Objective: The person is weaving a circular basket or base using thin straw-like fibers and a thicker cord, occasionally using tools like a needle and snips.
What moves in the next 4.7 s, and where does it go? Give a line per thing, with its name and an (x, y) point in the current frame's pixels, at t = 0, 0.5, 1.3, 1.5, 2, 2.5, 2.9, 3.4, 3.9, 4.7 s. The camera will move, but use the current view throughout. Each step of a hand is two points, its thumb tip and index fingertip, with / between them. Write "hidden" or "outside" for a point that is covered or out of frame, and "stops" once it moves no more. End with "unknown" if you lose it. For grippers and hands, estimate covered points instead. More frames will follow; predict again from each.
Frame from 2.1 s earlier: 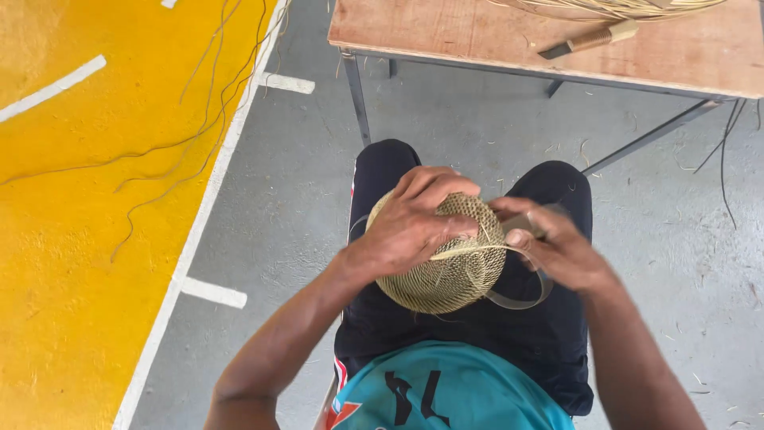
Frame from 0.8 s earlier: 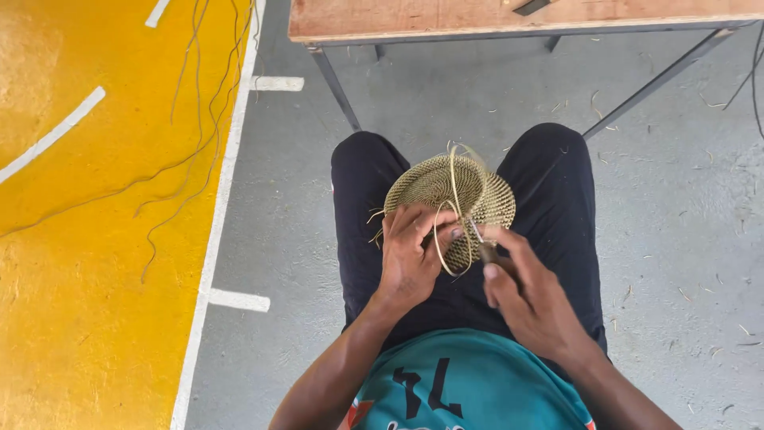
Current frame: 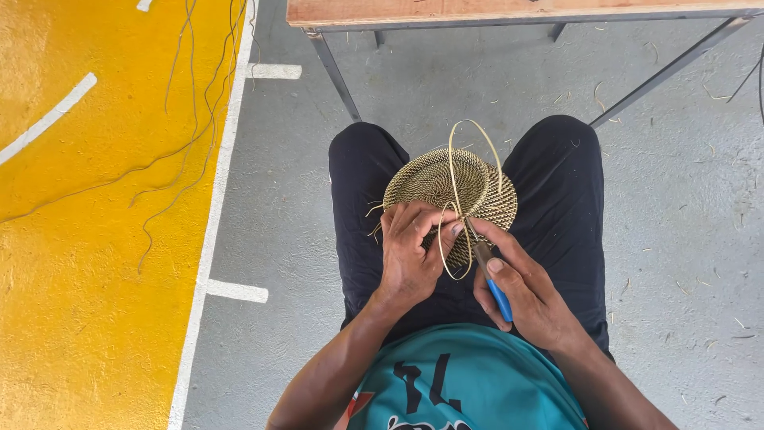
round woven basket: (450, 208) (451, 209) (448, 214) (446, 215) (454, 224) (456, 230) (449, 230) (446, 229) (447, 219) (446, 205)
blue-handled awl: (492, 277) (491, 280) (494, 288) (493, 280) (569, 238) (651, 234) (561, 268) (540, 265) (544, 245) (541, 237)
thin straw weaving strand: (460, 129) (478, 133) (533, 188) (536, 186) (508, 153) (542, 198) (518, 181) (508, 178) (525, 165) (518, 160)
left hand: (460, 226)/(454, 217) (462, 230)/(459, 221) (468, 246)/(466, 235) (469, 247)/(467, 237) (473, 245)/(470, 237) (468, 241)/(465, 235) (469, 243)/(465, 237) (469, 241)/(464, 235) (471, 221)/(467, 215) (469, 210)/(466, 204)
right hand: (496, 260)/(476, 222) (497, 262)/(477, 224) (497, 266)/(482, 242) (495, 259)/(478, 241) (541, 240)/(538, 217) (661, 207)/(649, 188) (516, 250)/(517, 235) (499, 248)/(506, 233) (514, 224)/(528, 218) (503, 219)/(515, 215)

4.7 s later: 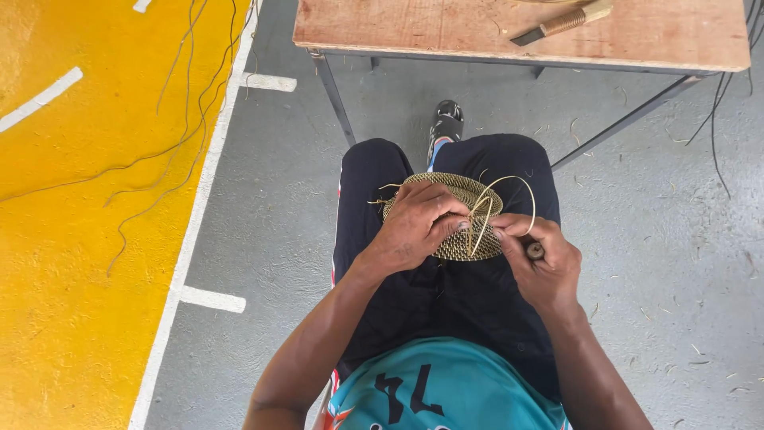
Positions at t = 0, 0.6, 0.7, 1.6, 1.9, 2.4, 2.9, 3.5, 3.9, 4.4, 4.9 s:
blue-handled awl: (535, 251) (529, 248) (530, 246) (502, 251) (507, 253) (535, 230) (508, 228) (499, 214) (536, 202) (494, 241) (536, 176)
thin straw weaving strand: (516, 178) (520, 174) (522, 173) (511, 178) (506, 180) (489, 220) (505, 186) (463, 228) (526, 298) (538, 340) (509, 219)
left hand: (469, 223)/(465, 217) (470, 226)/(466, 219) (471, 226)/(466, 219) (470, 234)/(464, 228) (466, 239)/(462, 232) (462, 250)/(462, 241) (459, 250)/(458, 243) (458, 254)/(458, 250) (465, 259)/(458, 245) (460, 253)/(456, 246) (462, 248)/(464, 237)
right hand: (499, 233)/(511, 229) (498, 231)/(509, 226) (497, 230)/(510, 223) (476, 238)/(485, 230) (480, 243)/(483, 233) (496, 232)/(493, 213) (469, 228)/(473, 210) (476, 199)/(495, 211) (497, 199)/(517, 187) (467, 250)/(468, 239) (508, 189)/(538, 153)

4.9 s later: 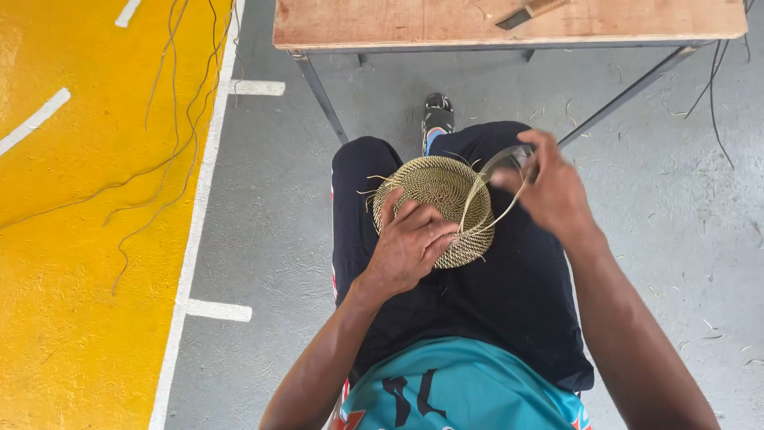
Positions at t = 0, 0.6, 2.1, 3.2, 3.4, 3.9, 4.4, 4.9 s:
blue-handled awl: (525, 164) (484, 286) (486, 286) (486, 278) (516, 283) (537, 258) (563, 228) (529, 248)
thin straw weaving strand: (501, 209) (533, 193) (536, 209) (500, 186) (494, 174) (496, 159) (501, 133) (516, 134)
left hand: (455, 243)/(457, 231) (455, 239)/(457, 229) (458, 243)/(461, 233) (456, 241)/(458, 231) (450, 238)/(454, 227) (454, 252)/(456, 245) (455, 232)/(458, 225) (456, 223)/(459, 215)
right hand: (498, 179)/(526, 141) (480, 259)/(469, 240) (484, 258)/(469, 243) (480, 243)/(465, 242) (508, 245)/(508, 232) (513, 110)/(513, 125) (541, 195)/(562, 163) (488, 231)/(492, 224)

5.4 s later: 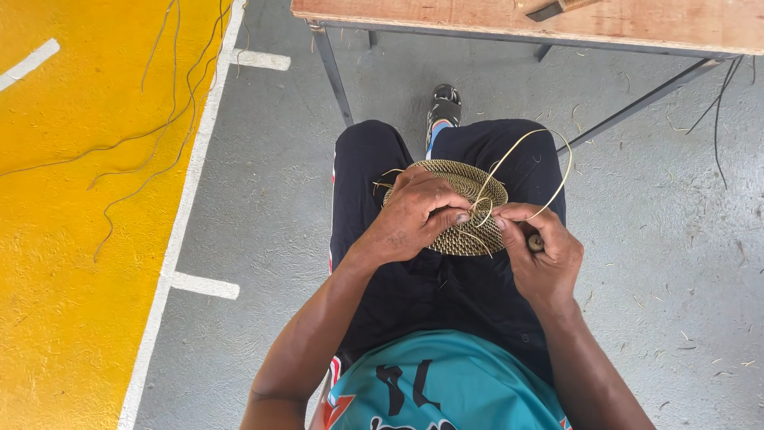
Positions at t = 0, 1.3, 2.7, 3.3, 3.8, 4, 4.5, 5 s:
round woven basket: (448, 208) (446, 209) (444, 213) (446, 214) (447, 221) stops
blue-handled awl: (536, 241) (521, 248) hidden hidden hidden hidden hidden hidden
thin straw weaving strand: (537, 130) (538, 144) (521, 189) (477, 254) (523, 285) (548, 303) (552, 268) (499, 154)
left hand: (467, 218)/(469, 211) (466, 221)/(468, 216) (456, 238)/(460, 231) (458, 241)/(458, 236) (456, 254)/(462, 242) (455, 261)/(461, 248) stops
right hand: (499, 222)/(504, 215) (485, 230)/(492, 223) (484, 220)/(483, 202) (476, 203)/(496, 214) (488, 222)/(484, 214) (475, 243)/(469, 230) (500, 199)/(499, 190) (539, 133)/(530, 139)

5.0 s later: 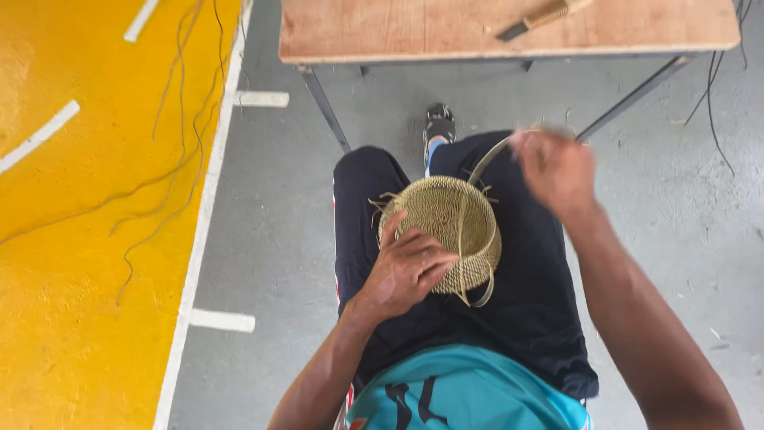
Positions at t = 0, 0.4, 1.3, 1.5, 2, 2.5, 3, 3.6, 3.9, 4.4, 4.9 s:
round woven basket: (441, 234) (445, 233) (448, 230) (445, 229) (441, 227) (434, 228) (417, 220) (411, 217) (407, 220) (408, 212) (417, 163)
blue-handled awl: hidden hidden hidden hidden (519, 213) (562, 155) (560, 204) (534, 222) (521, 231) (537, 231) (554, 231)
thin straw weaving strand: (487, 161) (469, 236) (470, 225) (461, 246) (545, 258) (529, 200) (523, 242) (513, 252) (486, 256) (478, 276) (411, 259)
left hand: (449, 268)/(454, 258) (452, 267)/(461, 259) (459, 264)/(463, 254) (458, 262)/(458, 258) (459, 267)/(456, 256) (463, 260)/(460, 252) (443, 271)/(434, 252) (395, 223)/(373, 198) (363, 193)/(347, 179) (352, 175)/(355, 177) (359, 149)/(355, 146)
right hand: (523, 138)/(515, 145) (466, 203)/(486, 215) (458, 204)/(469, 207) (458, 199)/(481, 205) (487, 224)/(492, 201) (529, 153)/(530, 145) (532, 208)/(532, 202) (475, 237)/(476, 226) (493, 233)/(495, 221) (463, 315)/(459, 288) (522, 228)/(520, 223)

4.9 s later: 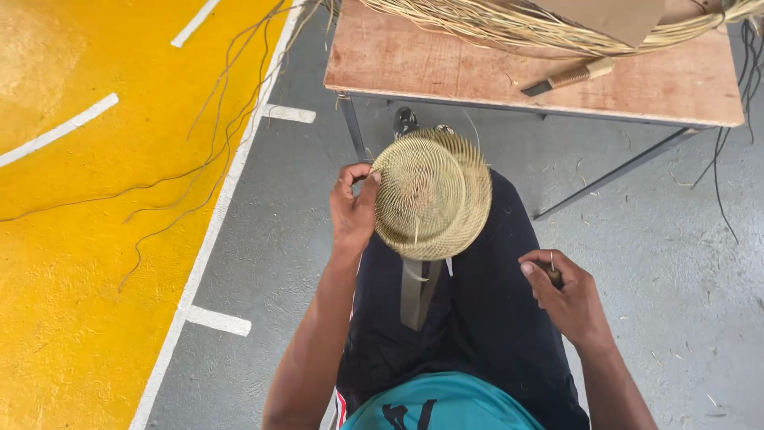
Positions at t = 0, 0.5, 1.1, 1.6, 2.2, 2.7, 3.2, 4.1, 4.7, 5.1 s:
round woven basket: (430, 195) (414, 176) (447, 213) (450, 214) (452, 219) (457, 221) (452, 216) (451, 215) (463, 246) (466, 252)
blue-handled awl: (554, 275) (527, 266) (529, 66) (532, 80) (532, 80) (532, 80) (532, 80) (532, 80) hidden hidden
small metal snips: hidden hidden hidden hidden hidden hidden hidden (558, 252) (486, 326) (494, 323)
thin straw weaving strand: (414, 287) (377, 273) (467, 283) (481, 277) (478, 281) (448, 287) (473, 302) (499, 288) (528, 320) (536, 317)
brown cardboard sheet: (603, 17) (603, 17) (603, 17) (581, 15) outside outside (549, 10) hidden hidden hidden
left hand: (376, 175)/(373, 172) (368, 181)/(367, 183) (398, 195)/(394, 196) (404, 196)/(399, 196) (408, 199)/(401, 197) (406, 199)/(402, 198) (411, 199)/(405, 193) (406, 208)/(397, 205) (439, 296)/(406, 231) (450, 310)/(411, 251)
right hand: (524, 269)/(523, 264) (514, 272)/(512, 246) (524, 81)/(526, 56) (625, 52)/(630, 1) (620, 25)/(628, 29) (604, 52)/(594, 31) (657, 7)/outside (565, 233)/(552, 243) (496, 312)/(476, 325) (501, 313)/(484, 324)

